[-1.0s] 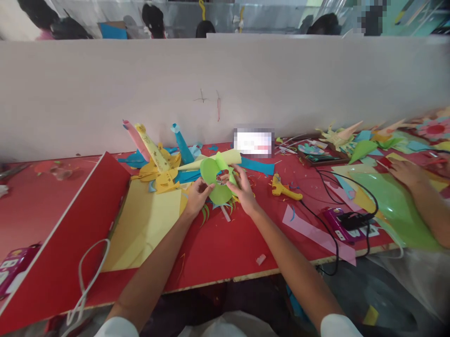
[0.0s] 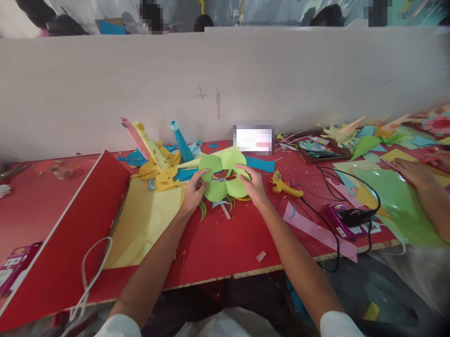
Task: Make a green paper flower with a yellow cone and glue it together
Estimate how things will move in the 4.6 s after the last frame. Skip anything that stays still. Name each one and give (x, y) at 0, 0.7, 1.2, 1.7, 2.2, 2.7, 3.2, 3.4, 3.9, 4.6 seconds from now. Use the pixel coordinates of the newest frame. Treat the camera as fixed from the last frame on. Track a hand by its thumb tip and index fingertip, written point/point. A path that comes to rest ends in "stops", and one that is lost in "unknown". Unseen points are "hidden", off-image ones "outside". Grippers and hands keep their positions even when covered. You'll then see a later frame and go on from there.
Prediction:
green paper flower cutout: (223, 176) (225, 178) (223, 177) (222, 177) (222, 180) (216, 181) (179, 190) (164, 192) stops
pale yellow paper cone: (216, 154) (216, 154) (216, 154) (216, 154) (216, 154) (216, 154) (216, 154) (216, 154) (215, 157) (211, 129)
yellow-handled scissors: (239, 195) (239, 195) (239, 195) (239, 195) (239, 195) (239, 195) (239, 195) (239, 195) (250, 170) (246, 165)
left hand: (209, 183)/(210, 171) (215, 187)/(212, 169) (212, 186)/(207, 164) (212, 186)/(206, 163) (209, 187)/(206, 166) (206, 185)/(197, 158) (176, 195)/(185, 176) (191, 171)/(196, 159) (212, 163)/(211, 150) (214, 142)/(211, 138)
right hand: (238, 173)/(234, 166) (237, 176)/(233, 165) (237, 177)/(234, 162) (238, 177)/(235, 161) (238, 176)/(234, 164) (242, 169)/(240, 158) (235, 190)/(234, 183) (237, 188)/(236, 179) (238, 173)/(243, 176) (241, 172)/(236, 180)

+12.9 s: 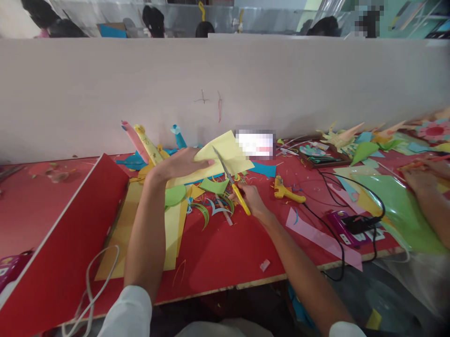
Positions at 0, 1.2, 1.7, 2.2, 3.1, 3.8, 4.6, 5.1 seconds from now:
pale yellow paper cone: (207, 157) (206, 164) (204, 163) (205, 156) (207, 155) (201, 148) stops
yellow-handled scissors: (233, 185) (235, 184) (237, 183) (238, 181) (241, 180) stops
left hand: (216, 163)/(209, 163) (219, 167)/(213, 163) (216, 175)/(214, 153) (214, 171)/(214, 143) (214, 168)/(214, 143) (211, 156)/(212, 133) (213, 156)/(212, 134) (215, 158)/(212, 132)
right hand: (225, 195)/(234, 194) (228, 195)/(235, 194) (230, 191)/(241, 193) (231, 188)/(236, 190) (233, 184)/(236, 189) stops

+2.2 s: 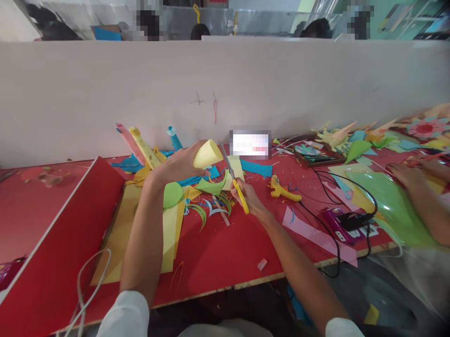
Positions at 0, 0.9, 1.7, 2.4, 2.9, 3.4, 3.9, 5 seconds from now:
left hand: (210, 172)/(210, 144) (210, 169)/(210, 144) (207, 157)/(207, 134) (209, 158)/(208, 136) (211, 159)/(207, 133) (211, 158)/(210, 134) (210, 158)/(206, 139) (211, 157)/(212, 125)

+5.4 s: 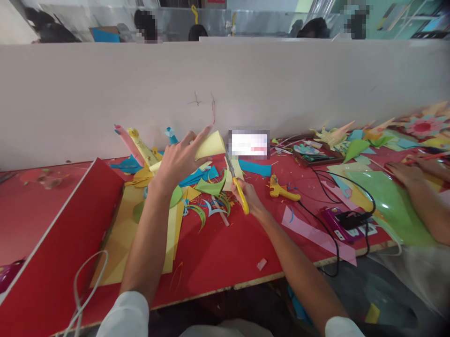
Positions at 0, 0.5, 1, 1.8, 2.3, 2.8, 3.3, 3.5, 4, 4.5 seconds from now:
left hand: (211, 158)/(209, 127) (211, 158)/(206, 127) (210, 161)/(209, 132) (212, 160)/(208, 130) (206, 159)/(205, 123) (210, 158)/(207, 125) (209, 152)/(201, 119) (206, 154)/(204, 124) (209, 158)/(207, 127) (212, 170)/(210, 143)

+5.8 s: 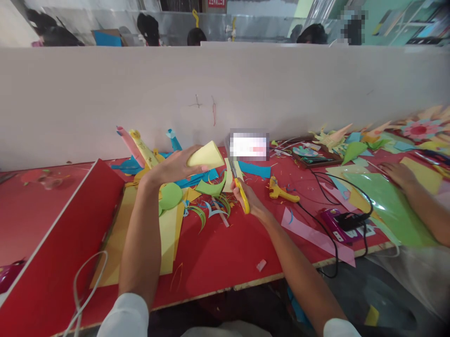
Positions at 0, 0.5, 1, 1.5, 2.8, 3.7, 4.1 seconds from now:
pale yellow paper cone: (200, 158) (198, 153) (208, 149) (217, 155) (212, 149) (202, 154) (201, 147)
left hand: (212, 167)/(206, 150) (209, 163)/(203, 144) (216, 144)/(212, 142) (228, 149)/(216, 148) (219, 161)/(214, 135) (210, 161)/(213, 140) (209, 158)/(203, 134)

